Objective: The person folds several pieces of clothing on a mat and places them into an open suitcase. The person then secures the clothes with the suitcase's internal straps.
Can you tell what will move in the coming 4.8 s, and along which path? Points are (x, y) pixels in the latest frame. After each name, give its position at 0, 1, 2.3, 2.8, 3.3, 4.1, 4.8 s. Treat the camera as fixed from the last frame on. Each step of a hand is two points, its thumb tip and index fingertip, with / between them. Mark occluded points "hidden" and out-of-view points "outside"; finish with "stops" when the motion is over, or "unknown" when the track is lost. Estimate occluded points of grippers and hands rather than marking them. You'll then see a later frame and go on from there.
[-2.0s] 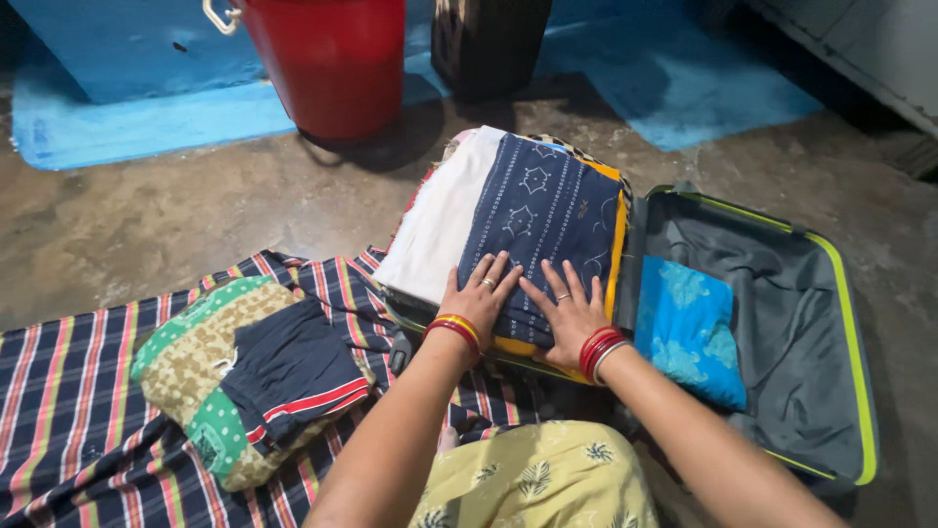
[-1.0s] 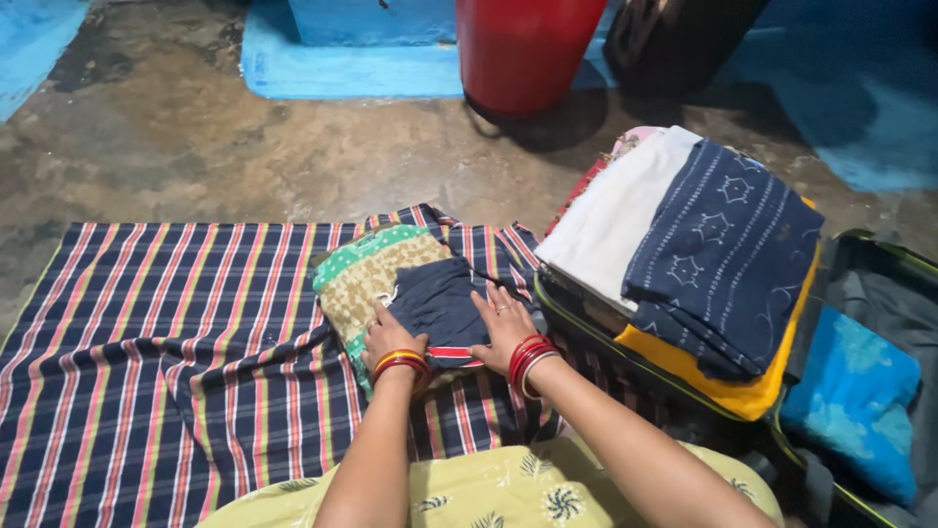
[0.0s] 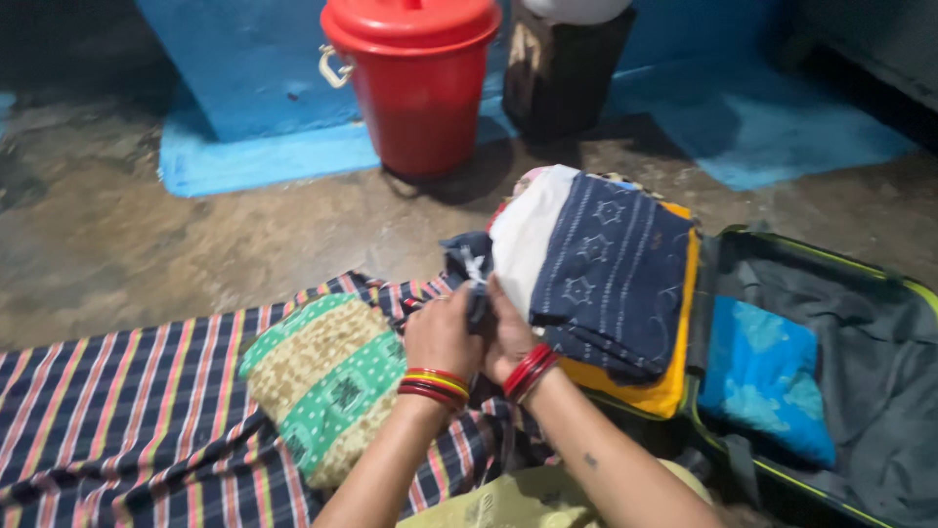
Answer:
navy shorts with red stripes: (471, 271) (720, 159) (633, 196) (666, 210) (665, 200) (678, 220) (678, 220)
left hand: (472, 327)/(467, 288) (658, 280)/(655, 246) (664, 280)/(662, 245) (664, 281)/(662, 246) (662, 277)/(661, 243) (621, 259)/(627, 250) (331, 388)/(279, 400)
right hand: (493, 280)/(459, 294) (728, 183)/(730, 154) (648, 182)/(649, 178) (697, 222)/(712, 223) (641, 214)/(636, 207) (623, 256)/(634, 239) (380, 361)/(382, 313)

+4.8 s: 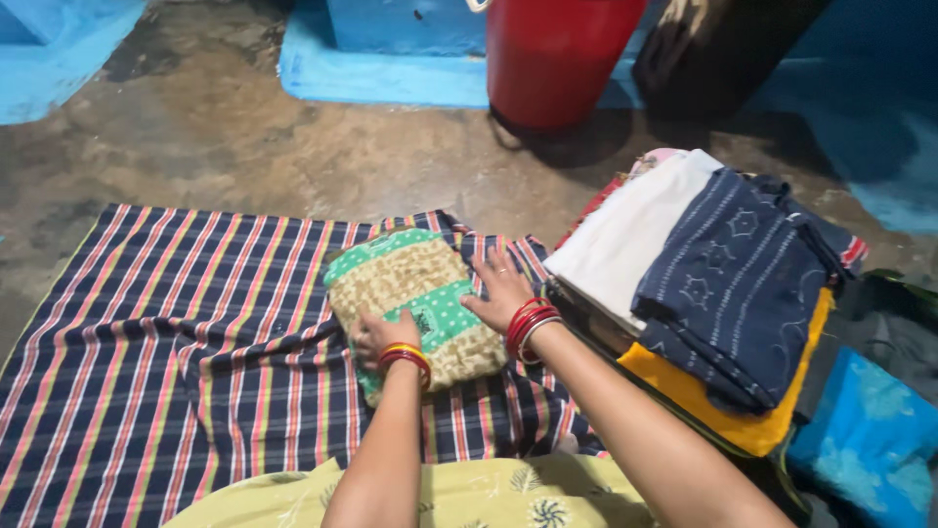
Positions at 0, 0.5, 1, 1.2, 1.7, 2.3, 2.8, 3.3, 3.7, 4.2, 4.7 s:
green and beige patterned cloth: (415, 308) (409, 317) (406, 306) (406, 306) (406, 292) (442, 242) (704, 60) (734, 206) (728, 210) (706, 220) (706, 224)
left hand: (408, 314)/(361, 312) (407, 335)/(383, 329) (436, 326)/(376, 284) (445, 387)/(440, 333) (423, 326)/(439, 299) (412, 222)/(413, 208) (688, 27)/outside (682, 243)/(717, 232) (662, 250)/(683, 244) (755, 262)/(730, 209) (749, 260)/(722, 209)
right hand: (464, 301)/(476, 256) (448, 328)/(460, 290) (461, 332)/(470, 286) (469, 341)/(479, 292) (465, 369)/(467, 300) (481, 231)/(468, 198) (740, 94)/(765, 6) (748, 288)/(750, 238) (710, 294)/(725, 246) (725, 206)/(752, 183) (718, 192)/(756, 184)

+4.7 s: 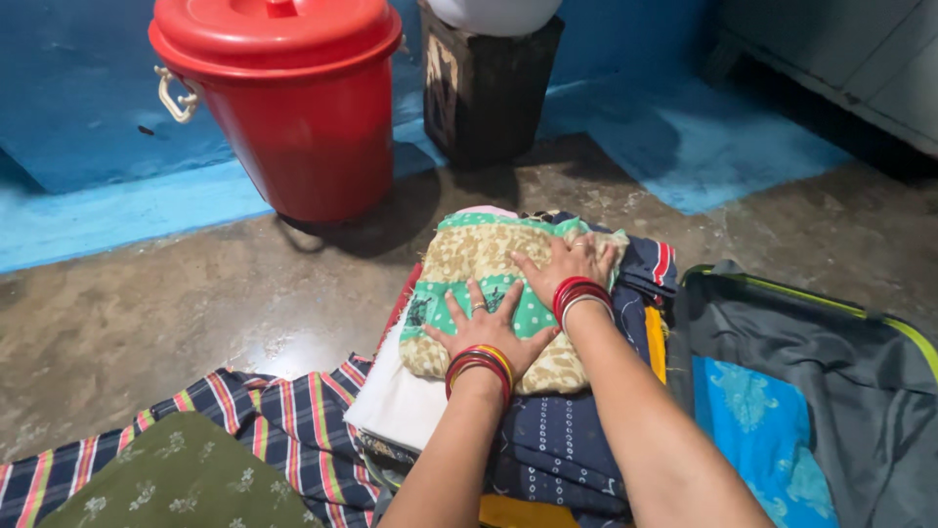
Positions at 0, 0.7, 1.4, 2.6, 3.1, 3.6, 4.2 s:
olive green floral cloth: (183, 478) (183, 478) (183, 478) (183, 478) (183, 478) outside (207, 512)
left hand: (559, 336)/(517, 279) (560, 335)/(518, 280) (559, 335)/(520, 282) (499, 385)/(476, 333) (235, 524)/outside outside (141, 525)/(167, 491)
right hand: (513, 254)/(549, 231) (512, 254)/(545, 239) (529, 238)/(554, 241) (498, 329)/(515, 281) (273, 522)/(270, 443) outside/(277, 475) (279, 459)/(272, 474)

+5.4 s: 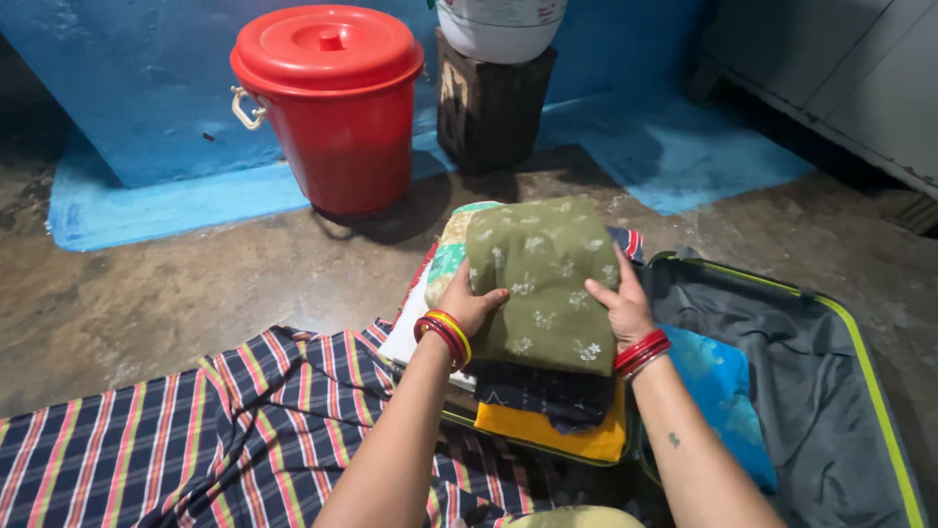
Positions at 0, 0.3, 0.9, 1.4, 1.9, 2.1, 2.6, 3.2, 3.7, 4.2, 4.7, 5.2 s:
bright blue patterned cloth: (715, 396) (715, 396) (715, 396) (715, 396) (715, 396) (715, 396) (715, 396) (699, 357) (693, 295) (583, 207) (522, 253) (526, 239)
left hand: (507, 294)/(485, 254) (522, 309)/(486, 261) (566, 318)/(537, 271) (570, 312)/(540, 266) (568, 315)/(543, 265) (565, 314)/(541, 263) (614, 344)/(611, 304) (651, 414)/(645, 375) (657, 275)/(678, 285) (486, 215)/(532, 192) (437, 266)/(464, 262) (452, 259)/(444, 247)
right hand: (589, 285)/(607, 244) (595, 314)/(617, 286) (518, 267)/(524, 235) (524, 234)/(548, 203) (529, 239)/(558, 206) (544, 269)/(567, 234) (653, 444)/(655, 376) (718, 376)/(718, 349) (723, 346)/(720, 291) (571, 266)/(531, 212) (486, 316)/(460, 275) (483, 319)/(471, 269)

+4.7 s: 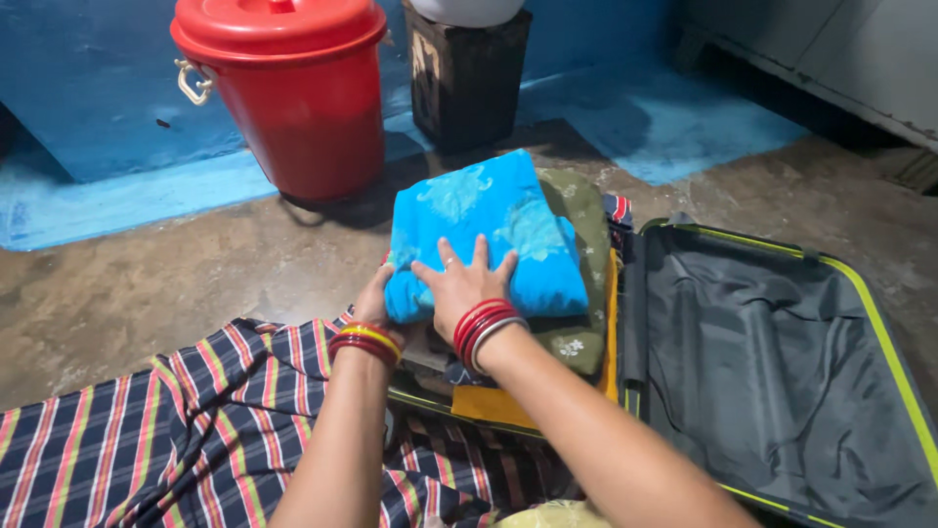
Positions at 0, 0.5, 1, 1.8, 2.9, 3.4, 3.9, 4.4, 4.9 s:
bright blue patterned cloth: (484, 238) (489, 222) (500, 228) (493, 231) stops
left hand: (394, 260)/(425, 253) (414, 251)/(407, 239) (504, 241)/(481, 205) (494, 244)/(491, 212) (569, 280)/(552, 246) (716, 446)/(716, 394) (668, 504)/(668, 472) (673, 488)/(685, 470) (683, 519)/(692, 495)
right hand: (447, 312)/(414, 267) (445, 315)/(430, 260) (503, 249)/(515, 210) (506, 251)/(519, 219) (568, 282)/(580, 253) (701, 396)/(714, 370) (677, 447)/(671, 446) (691, 448)/(682, 456) (711, 426)/(690, 437)

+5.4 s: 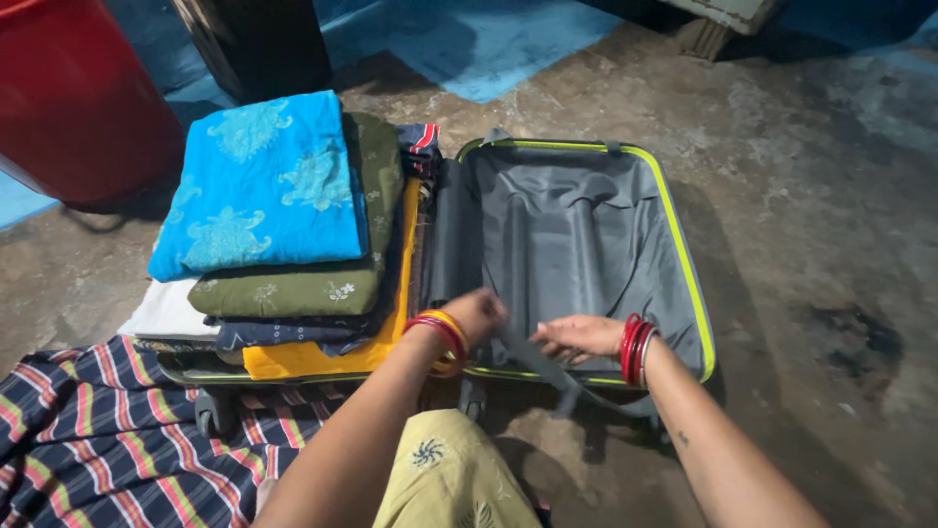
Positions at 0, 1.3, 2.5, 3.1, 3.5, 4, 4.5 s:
bright blue patterned cloth: (264, 188) (243, 194) (289, 154) (543, 206) (531, 254) (531, 242) (531, 242)
grey suitcase strap: (550, 371) hidden hidden (557, 305) (557, 305) (557, 305) hidden
left hand: (501, 320)/(501, 313) (305, 271)/(263, 198) (267, 225)/(284, 154) (524, 238)/(549, 215) (517, 287)/(534, 274) (518, 287)/(532, 274) (512, 260)/(513, 228)
right hand: (541, 330)/(532, 346) (341, 221)/(361, 196) (355, 164)/(341, 153) (592, 234)/(586, 221) (564, 290)/(569, 271) (560, 280)/(557, 248) (522, 260)/(524, 225)

